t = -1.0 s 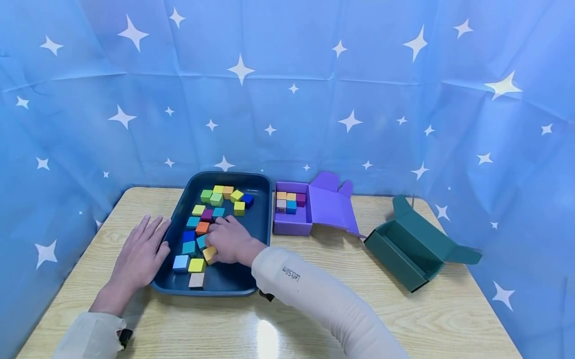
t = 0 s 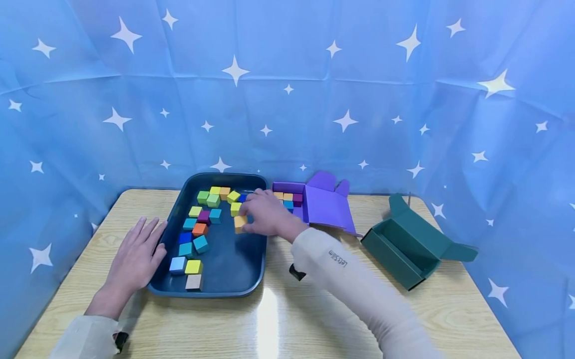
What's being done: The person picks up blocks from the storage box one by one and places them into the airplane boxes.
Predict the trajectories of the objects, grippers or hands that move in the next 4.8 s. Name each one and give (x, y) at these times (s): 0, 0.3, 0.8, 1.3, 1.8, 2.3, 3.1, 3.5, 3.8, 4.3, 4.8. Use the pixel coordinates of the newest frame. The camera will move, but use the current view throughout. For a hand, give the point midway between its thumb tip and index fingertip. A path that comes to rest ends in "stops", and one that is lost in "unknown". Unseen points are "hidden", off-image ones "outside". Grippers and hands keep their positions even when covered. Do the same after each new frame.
light orange block: (240, 223) (270, 205) (299, 199) (298, 204) stops
right hand: (247, 224) (277, 206) (306, 200) (306, 205) (305, 207) (306, 206) (241, 224) (211, 248) (208, 245) (204, 244) (204, 243)

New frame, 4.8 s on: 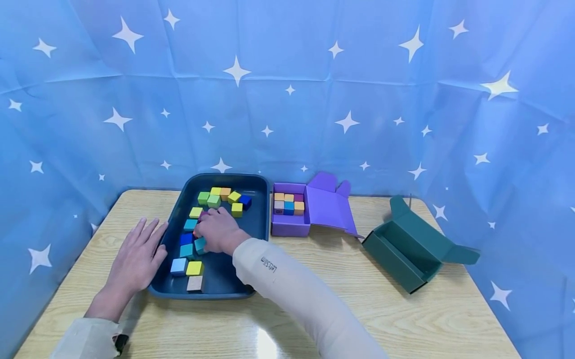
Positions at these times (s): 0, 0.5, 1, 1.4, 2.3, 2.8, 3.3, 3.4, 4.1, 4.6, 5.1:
teal block: (200, 245) (199, 247) (222, 216) (268, 198) (279, 212) stops
yellow block: (237, 209) (237, 209) (237, 209) (237, 209) (237, 209) (237, 209) (237, 209) (237, 209) (235, 210) (234, 210) (232, 221)
right hand: (205, 244) (206, 244) (229, 219) (277, 200) (288, 214) (287, 213) (284, 208) (281, 204) (243, 210) (244, 213) (241, 219)

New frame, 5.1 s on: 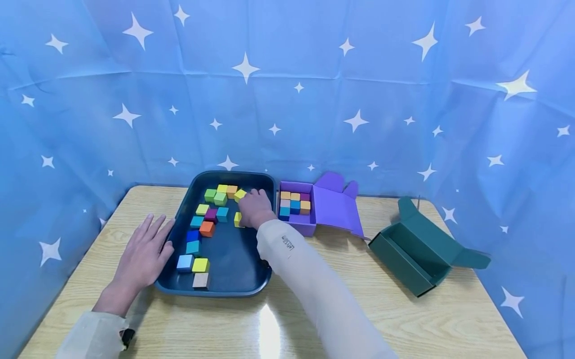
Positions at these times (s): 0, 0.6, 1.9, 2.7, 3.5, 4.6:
yellow block: (238, 219) (244, 202) (296, 211) stops
right hand: (247, 217) (256, 204) (303, 212) (301, 211) (214, 262) (207, 268)

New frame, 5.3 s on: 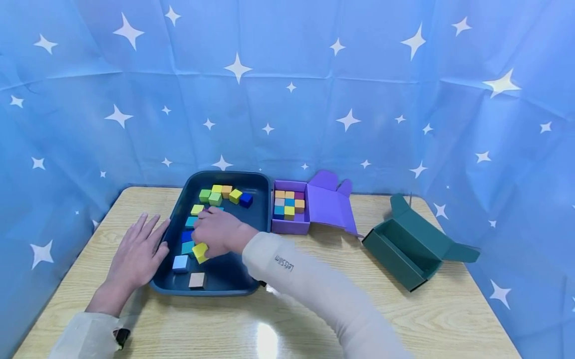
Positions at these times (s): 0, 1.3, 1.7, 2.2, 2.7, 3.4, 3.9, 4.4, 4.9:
yellow block: (201, 252) (301, 203) (300, 208) (300, 208) (298, 211) stops
right hand: (208, 253) (308, 203) (309, 210) (314, 209) (312, 210) (273, 213) (217, 268) (201, 281) (203, 281)

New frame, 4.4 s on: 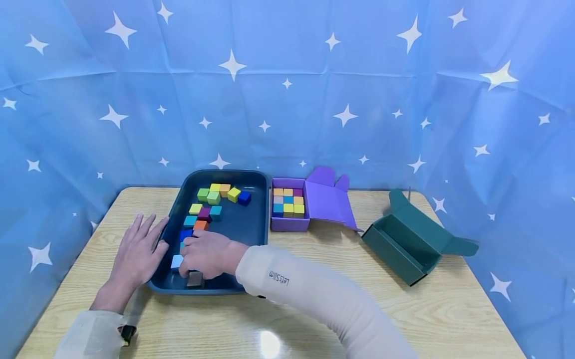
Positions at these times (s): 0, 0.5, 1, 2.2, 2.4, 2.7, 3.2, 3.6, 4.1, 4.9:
beige wooden block: (195, 279) (198, 280) (202, 265) (285, 195) (285, 202) (280, 210) (278, 214) (277, 217) stops
right hand: (200, 279) (201, 279) (207, 266) (292, 200) (292, 207) (289, 212) (292, 215) (291, 218) (288, 221) (274, 206)

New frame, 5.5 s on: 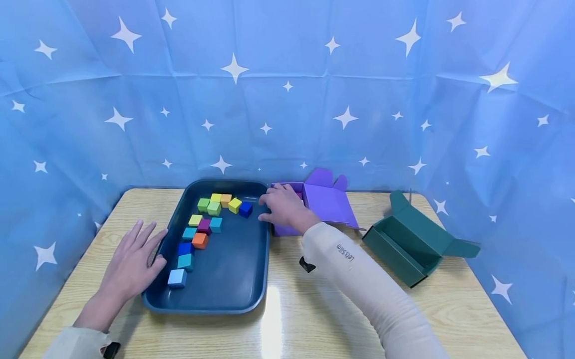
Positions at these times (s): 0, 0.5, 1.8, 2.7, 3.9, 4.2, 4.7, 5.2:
dark blue block: (245, 209) (245, 209) (240, 209) (240, 206) (290, 216) (289, 218) stops
left hand: (169, 242) (178, 226) stops
right hand: (266, 212) (260, 217) (250, 211) (253, 207) (303, 219) (304, 220) (303, 218) (295, 218)

